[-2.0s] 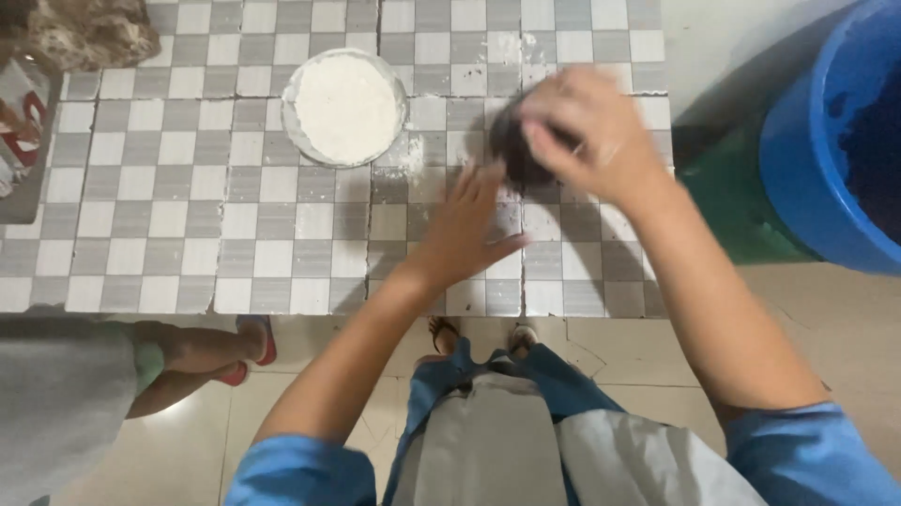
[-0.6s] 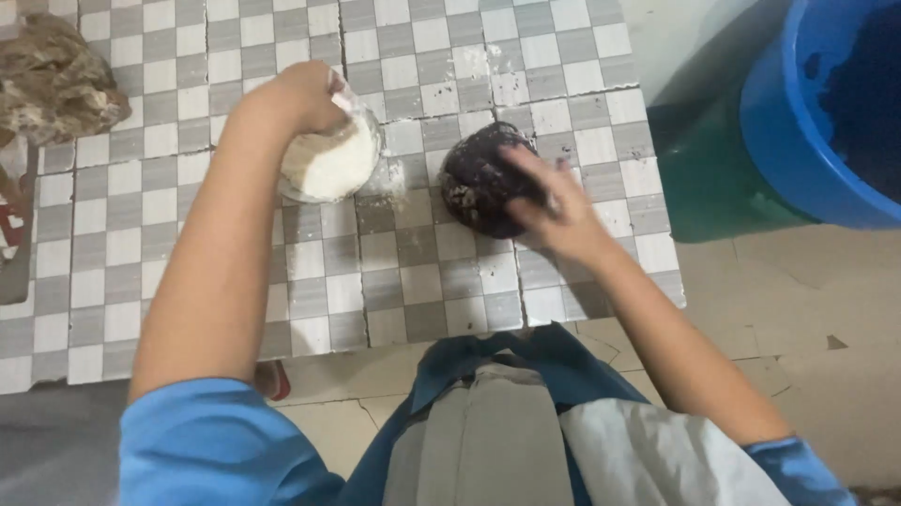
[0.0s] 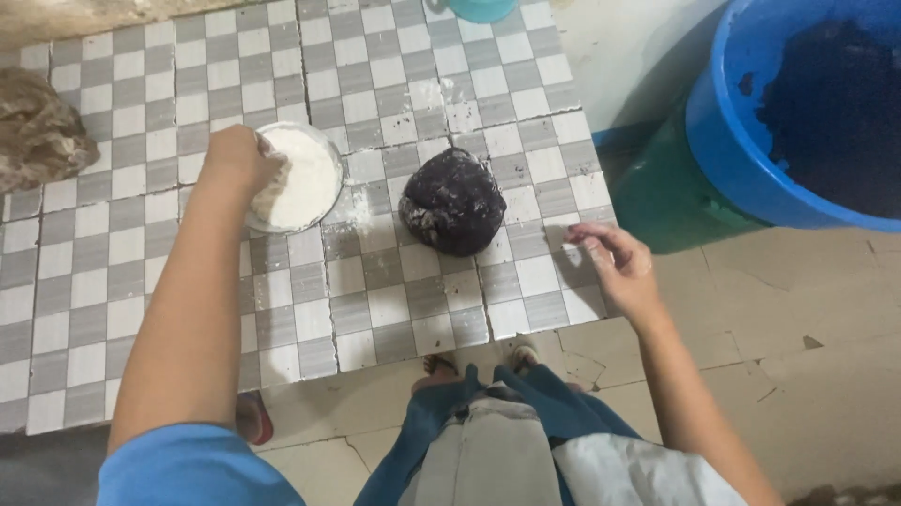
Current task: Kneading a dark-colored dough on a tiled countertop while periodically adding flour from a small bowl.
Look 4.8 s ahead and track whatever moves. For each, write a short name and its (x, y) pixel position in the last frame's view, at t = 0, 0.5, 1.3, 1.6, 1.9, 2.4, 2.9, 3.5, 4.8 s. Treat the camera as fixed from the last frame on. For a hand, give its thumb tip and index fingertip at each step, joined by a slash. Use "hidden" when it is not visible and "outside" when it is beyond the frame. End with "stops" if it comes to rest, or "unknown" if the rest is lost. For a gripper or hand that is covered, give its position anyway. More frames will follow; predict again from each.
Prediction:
dark purple dough: (453, 202) (453, 202) (453, 202) (453, 202) (453, 202) (453, 202) (453, 202) (453, 202) (441, 121)
left hand: (277, 165)/(264, 155) (422, 183)/(423, 168) (457, 167)/(463, 141) (410, 157)/(401, 134) (476, 163)/(470, 143) (474, 171)/(485, 164) (444, 171)/(462, 153) (457, 195)/(443, 140) (460, 139)/(428, 113)
right hand: (583, 236)/(573, 227) (572, 240)/(558, 241) (572, 239)/(558, 247) (570, 241)/(556, 249) (571, 242)/(555, 248) (567, 243)/(554, 247) (567, 242)/(553, 248) (507, 184)/(505, 159) (446, 177)/(467, 119)

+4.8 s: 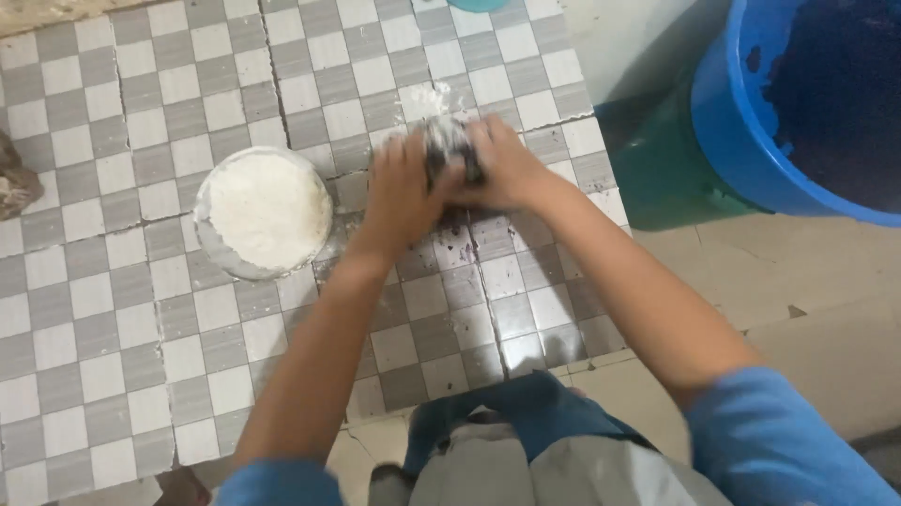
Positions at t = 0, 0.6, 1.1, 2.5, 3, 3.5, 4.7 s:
dark purple dough: (446, 157) (443, 206) (461, 219) (459, 173) (438, 63) (474, 275) (509, 273)
left hand: (464, 164)/(424, 129) (458, 240)/(463, 218) (460, 268)/(461, 239) (477, 175)/(458, 142) (434, 32)/(407, 31) (474, 275)/(446, 255) (541, 397)/(511, 319)
right hand: (447, 200)/(468, 133) (496, 229)/(486, 207) (499, 257)/(498, 225) (440, 187)/(478, 163) (424, 79)/(456, 45) (477, 305)/(487, 245) (614, 236)/(580, 196)

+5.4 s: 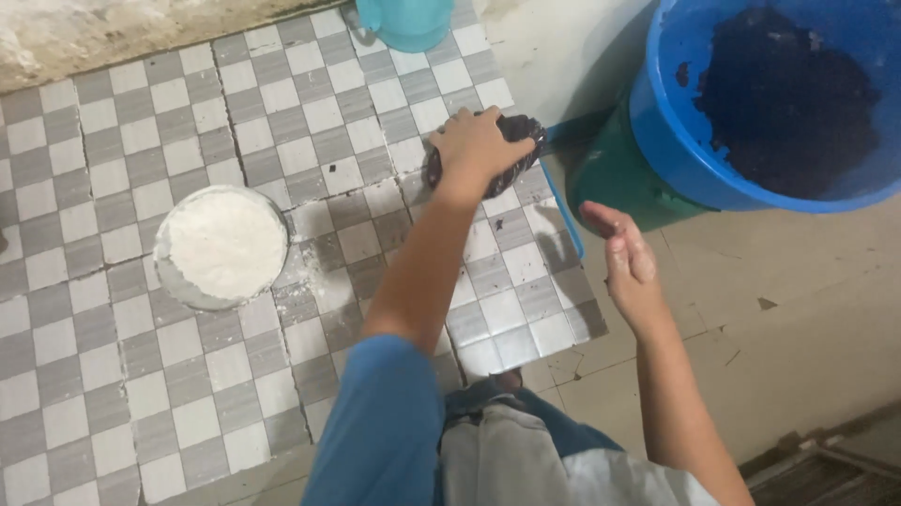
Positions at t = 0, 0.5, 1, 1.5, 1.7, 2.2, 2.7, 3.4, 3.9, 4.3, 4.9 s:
dark purple dough: (487, 155) (493, 298) (483, 269) (472, 169) (476, 169) (472, 189) (485, 287) (451, 284) (474, 287) (465, 293) (269, 239)
small bowl of flour: (221, 247) (221, 247) (221, 247) (221, 247) (221, 247) (221, 247) (221, 247) (236, 199) (241, 127) stops
left hand: (540, 139)/(495, 117) (488, 381)/(497, 370) (518, 322)/(491, 268) (483, 137)/(463, 123) (484, 134)/(460, 124) (482, 175)/(462, 158) (328, 300)/(334, 284) (195, 238)/(194, 222) (394, 266)/(387, 215) (442, 334)/(427, 275) (286, 301)/(263, 248)
right hand: (624, 230)/(589, 204) (486, 344)/(508, 268) (480, 306)/(490, 246) (466, 165)/(472, 133) (472, 165)/(480, 134) (473, 178)/(477, 150) (520, 342)/(527, 271) (461, 325)/(461, 253) (518, 350)/(474, 261) (501, 329)/(479, 254) (324, 273)/(280, 204)

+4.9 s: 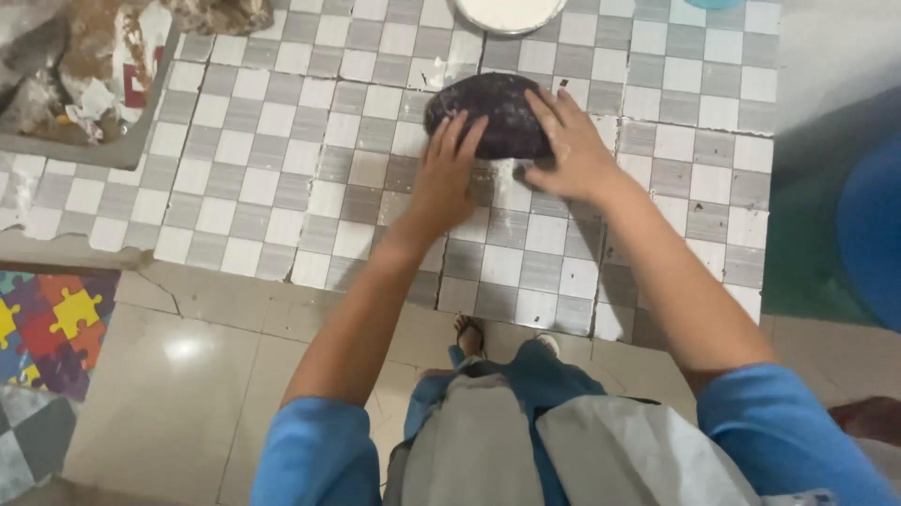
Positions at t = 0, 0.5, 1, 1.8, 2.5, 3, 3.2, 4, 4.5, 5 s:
dark purple dough: (493, 117) (504, 216) (517, 229) (516, 179) (586, 270) (617, 127) (618, 119) (622, 167) (623, 163) (634, 260)
left hand: (466, 183)/(483, 123) (470, 167)/(460, 170) (544, 262)/(527, 207) (532, 208)/(515, 175) (602, 327)/(609, 280) (644, 96)/(632, 60) (639, 69)/(629, 55) (637, 171)/(651, 130) (639, 148)/(631, 117) (649, 276)/(640, 227)
right hand: (519, 172)/(526, 88) (566, 186)/(558, 168) (525, 252)/(531, 208) (534, 193)/(542, 174) (574, 325)/(604, 230) (635, 65)/(635, 75) (642, 51)/(638, 72) (645, 170)/(645, 135) (649, 142)/(655, 135) (728, 242)/(683, 219)

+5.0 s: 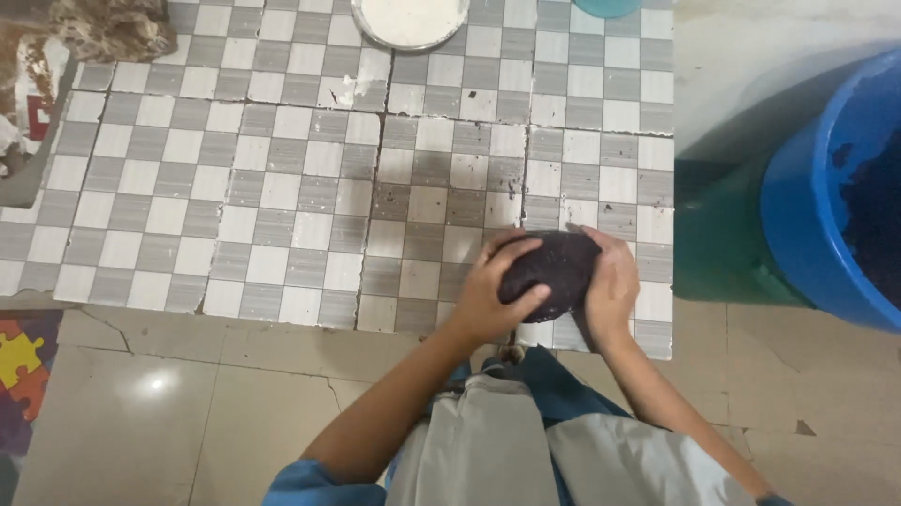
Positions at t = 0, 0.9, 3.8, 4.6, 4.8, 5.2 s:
dark purple dough: (549, 274) (493, 163) (493, 163) (494, 151) (493, 139) (496, 135)
left hand: (549, 292)/(539, 243) (405, 233)/(408, 212) (421, 245)/(435, 229) (476, 138)/(471, 111) (513, 133)/(494, 101) (498, 74)/(490, 80)
right hand: (617, 254)/(583, 233) (615, 376)/(654, 437) (830, 386)/(836, 417) (500, 184)/(528, 87) (469, 199)/(507, 110) (470, 165)/(518, 106)

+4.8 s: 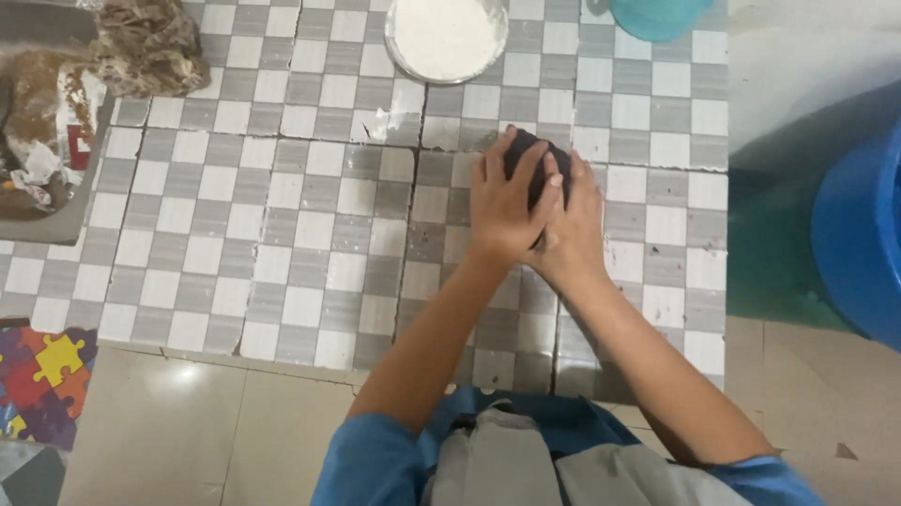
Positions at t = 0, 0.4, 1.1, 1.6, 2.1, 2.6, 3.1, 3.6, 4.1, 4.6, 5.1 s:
dark purple dough: (535, 180) (536, 169) (521, 290) (521, 290) (521, 290) (521, 290) (522, 284) (513, 274) (392, 234) (254, 262) (263, 257)
left hand: (559, 179)/(540, 145) (540, 108)/(531, 112) (405, 315)/(414, 316) (403, 302)/(422, 289) (422, 298)/(438, 291) (463, 305)/(468, 288) (544, 340)/(534, 270) (529, 331)/(517, 256) (403, 280)/(372, 191) (286, 289)/(235, 247) (277, 252)/(249, 203)
right hand: (508, 240)/(552, 152) (507, 200)/(560, 139) (684, 346)/(659, 291) (668, 265)/(658, 238) (475, 297)/(485, 231) (617, 324)/(624, 292) (505, 337)/(524, 281) (515, 320)/(527, 239) (391, 272)/(389, 188) (278, 296)/(253, 225) (439, 294)/(477, 214)

